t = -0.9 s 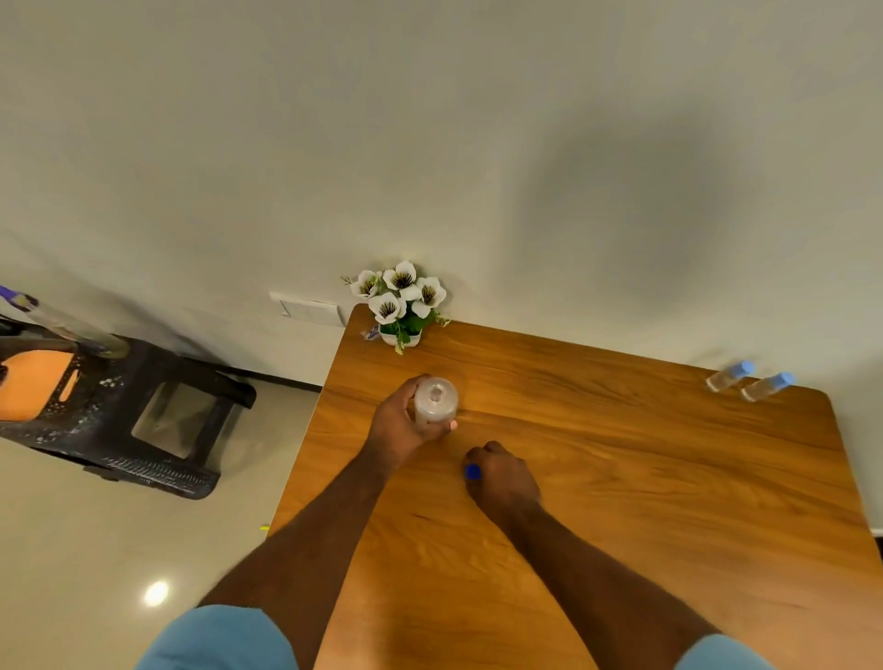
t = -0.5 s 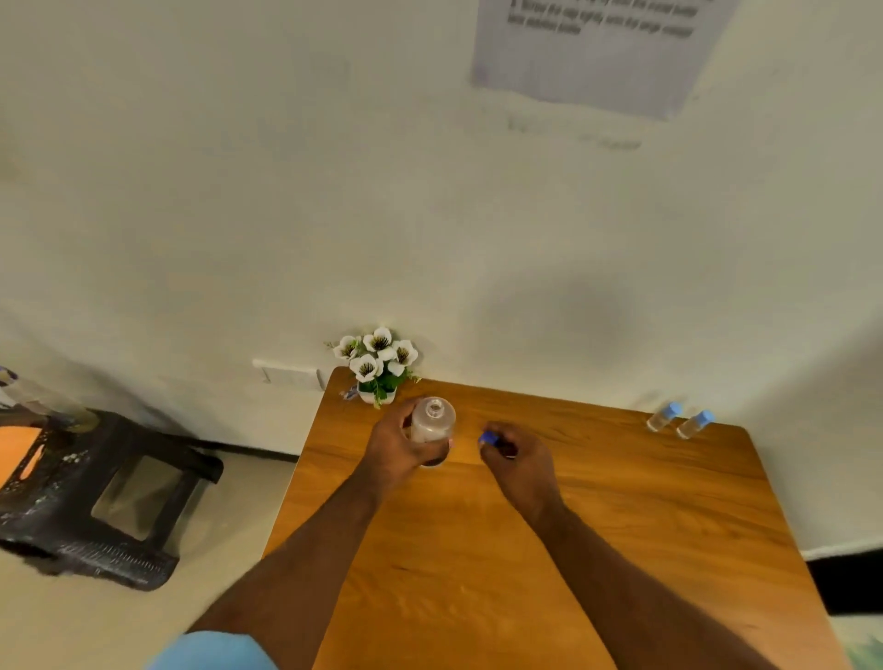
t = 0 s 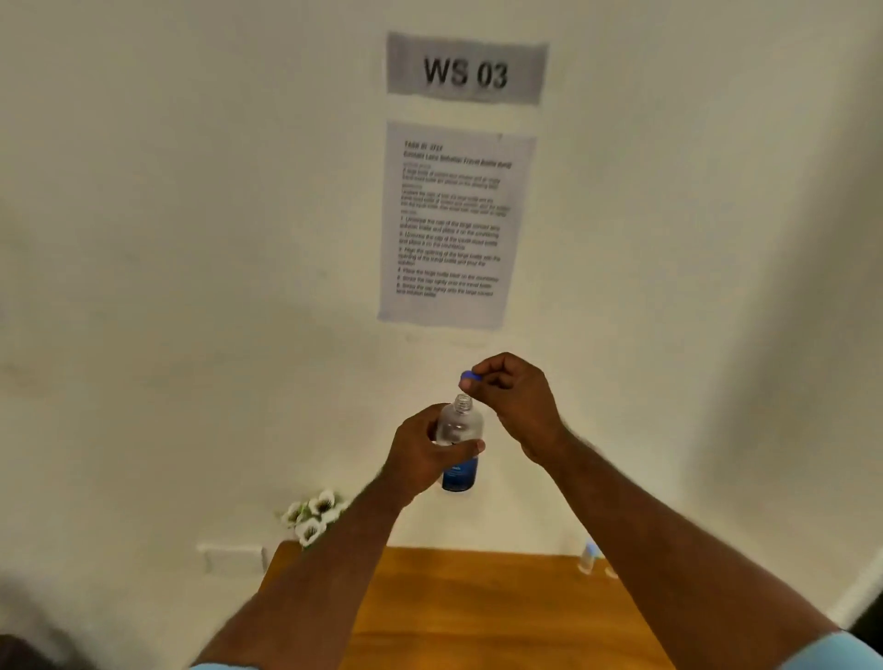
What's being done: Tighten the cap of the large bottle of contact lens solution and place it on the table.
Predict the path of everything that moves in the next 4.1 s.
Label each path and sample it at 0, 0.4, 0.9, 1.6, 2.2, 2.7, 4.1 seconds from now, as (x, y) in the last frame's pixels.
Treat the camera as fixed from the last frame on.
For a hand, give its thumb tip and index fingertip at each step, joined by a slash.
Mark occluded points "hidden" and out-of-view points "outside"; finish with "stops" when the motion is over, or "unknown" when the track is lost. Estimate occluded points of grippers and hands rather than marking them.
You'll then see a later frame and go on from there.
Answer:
large clear solution bottle with blue label: (459, 446) (536, 379) (577, 366) (573, 378) (529, 380) (452, 452) (392, 566)
dark blue bottle cap: (469, 377) (552, 302) (594, 285) (589, 297) (538, 300) (454, 395) (396, 547)
left hand: (480, 447)/(465, 416) (563, 355)/(539, 330) (604, 339)/(580, 317) (604, 348)/(579, 326) (559, 351)/(535, 313) (471, 451)/(462, 418) (354, 596)/(326, 555)
right hand: (462, 388)/(475, 378) (541, 306)/(554, 298) (583, 287)/(593, 282) (574, 300)/(586, 293) (533, 313)/(541, 286) (439, 472)/(454, 425) (379, 587)/(401, 544)

